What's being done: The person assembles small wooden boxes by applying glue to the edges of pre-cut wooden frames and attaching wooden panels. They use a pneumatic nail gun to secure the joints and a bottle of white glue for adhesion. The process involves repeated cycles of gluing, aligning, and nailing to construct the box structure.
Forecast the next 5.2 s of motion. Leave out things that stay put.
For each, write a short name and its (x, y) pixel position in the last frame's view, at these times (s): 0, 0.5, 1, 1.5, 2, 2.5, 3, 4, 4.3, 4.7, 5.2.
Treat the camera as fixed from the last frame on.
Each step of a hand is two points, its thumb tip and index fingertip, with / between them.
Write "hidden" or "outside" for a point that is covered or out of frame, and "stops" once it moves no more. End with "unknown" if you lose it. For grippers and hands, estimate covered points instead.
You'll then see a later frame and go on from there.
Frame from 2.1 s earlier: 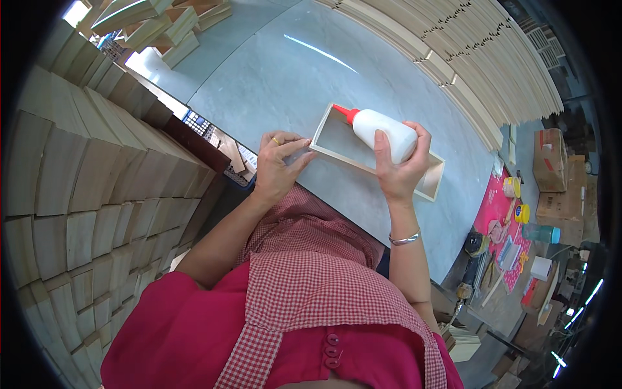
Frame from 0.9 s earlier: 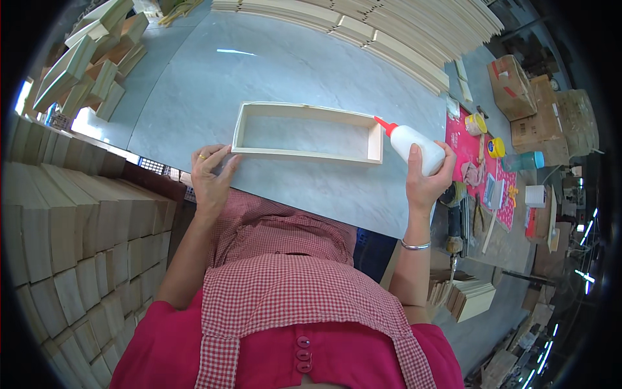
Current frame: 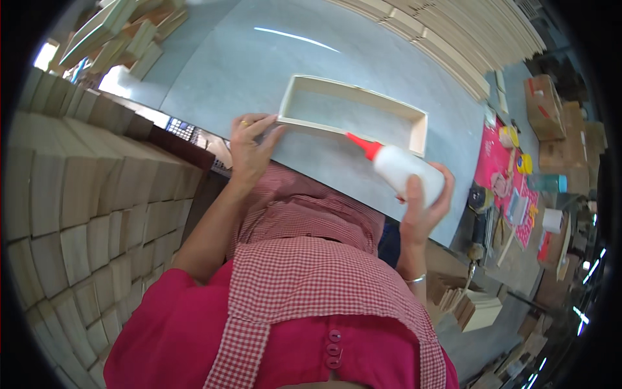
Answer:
white glue bottle with red nozzle: (406, 173) (355, 145) (423, 176) (455, 195) (490, 165) (491, 144) stops
thin rectangular wooden panel: hidden hidden hidden hidden hidden (486, 317) (486, 317) (544, 225) (415, 116) (357, 112) (350, 109)
left hand: (280, 130)/(275, 116) (283, 131)/(278, 115) (278, 130)/(275, 115) (276, 130)/(272, 115) (262, 134)/(257, 121) (234, 111)/(229, 112) (216, 94)/(205, 85) (203, 114)/(201, 105) (256, 135)/(250, 117) (284, 126)/(276, 113) (279, 123)/(274, 118)
right hand: (410, 175)/(431, 164) (350, 144)/(380, 129) (423, 174)/(444, 169) (457, 193)/(474, 193) (485, 164)/(495, 176) (494, 198)/(496, 202) (461, 326)/(456, 335) (512, 254)/(534, 261) (448, 192)/(475, 138) (410, 159)/(411, 98) (400, 147)/(394, 95)

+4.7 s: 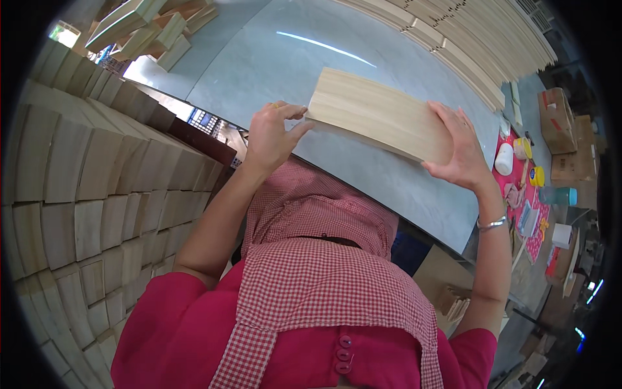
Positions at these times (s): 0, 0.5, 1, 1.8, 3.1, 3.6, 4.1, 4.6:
rectangular wooden box frame: (375, 124) (367, 123) (371, 123) (372, 122) (375, 124) (373, 124) (383, 126) (397, 131)
thin rectangular wooden panel: (381, 115) (374, 112) (374, 115) (380, 115) (379, 116) (377, 117) (386, 119) (401, 126)
yellow pneumatic nail gun: (493, 231) (493, 231) (493, 231) (493, 231) (487, 184) (481, 183) (482, 180) (470, 168)
left hand: (311, 124)/(303, 111) (306, 121)/(300, 115) (302, 120)/(296, 115) (296, 120)/(289, 116) (399, 144)/(402, 115) (399, 145)/(402, 116) (338, 132)/(344, 102) (356, 146)/(357, 116)
right hand: (429, 163)/(432, 104) (419, 152)/(416, 101) (433, 139)/(443, 110) (433, 164)/(437, 168) (477, 194)/(492, 193) (469, 195)/(480, 193) (470, 195)/(482, 189) (460, 183)/(471, 178)

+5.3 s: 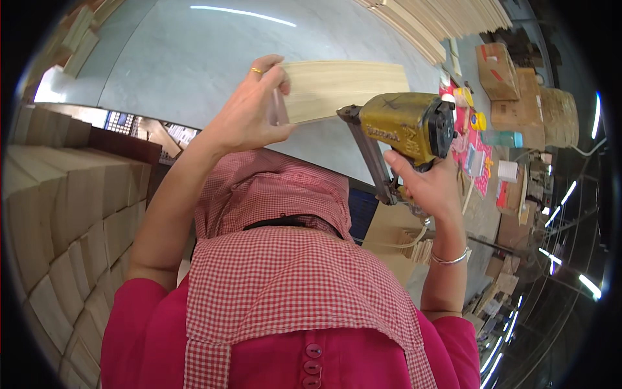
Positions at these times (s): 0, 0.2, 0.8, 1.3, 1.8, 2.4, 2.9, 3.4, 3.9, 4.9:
rectangular wooden box frame: (335, 93) (332, 93) (332, 94) (256, 65) (267, 70) (272, 70) (272, 68) (272, 69) (271, 67) (294, 81)
thin rectangular wooden panel: (342, 89) (342, 88) (341, 88) (262, 57) (271, 60) (278, 60) (277, 58) (277, 60) (277, 60) (294, 77)
yellow pneumatic nail gun: (398, 136) (377, 136) (364, 140) (408, 151) (405, 130) (387, 121) (399, 112) (397, 104) (412, 127) (428, 103)
left hand: (286, 125)/(281, 91) (286, 125)/(280, 92) (288, 125)/(281, 90) (276, 116)/(267, 93) (189, 46)/(177, 46) (198, 28)/(189, 31) (195, 27)/(188, 32) (194, 28)/(187, 32) (252, 59)/(271, 5) (333, 104)/(318, 52)
right hand: (389, 154)/(396, 142) (366, 159)/(373, 142) (353, 165)/(362, 151) (395, 166)/(401, 153) (394, 148)/(405, 143) (383, 147)/(391, 136) (394, 133)/(400, 119) (393, 126)/(402, 114) (403, 145)/(409, 136) (418, 114)/(425, 116)

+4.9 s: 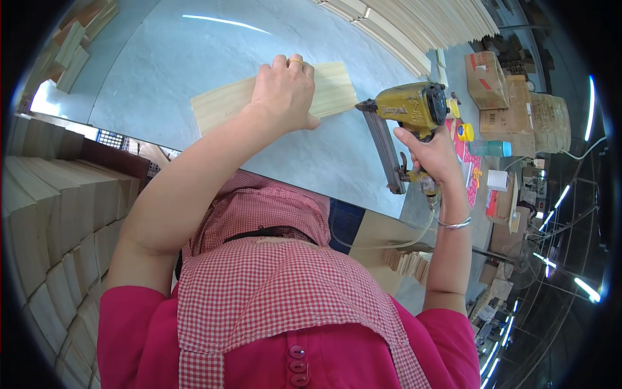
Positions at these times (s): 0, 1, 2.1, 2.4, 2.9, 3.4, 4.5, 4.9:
rectangular wooden box frame: (272, 101) (283, 100) (273, 99) (273, 100) (270, 97) (269, 98) (192, 78) (193, 57)
thin rectangular wooden panel: (272, 96) (286, 96) (281, 94) (281, 93) (276, 88) (272, 90) (192, 83) (195, 62)
yellow pneumatic nail gun: (405, 120) (373, 121) (331, 139) (317, 144) (298, 118) (285, 106) (424, 181) hidden
left hand: (310, 123)/(297, 71) (242, 135)/(243, 86) (245, 151)/(243, 94) (250, 146)/(244, 94) (251, 144)/(209, 81) (251, 145)/(207, 84) (179, 151)/(161, 129) (187, 147)/(185, 138)
right hand: (396, 131)/(405, 132) (361, 139)/(375, 130) (320, 169)/(331, 146) (304, 175)/(316, 153) (289, 152)/(300, 132) (280, 135)/(294, 115) (419, 187)/(434, 180) (313, 148)/(323, 133)

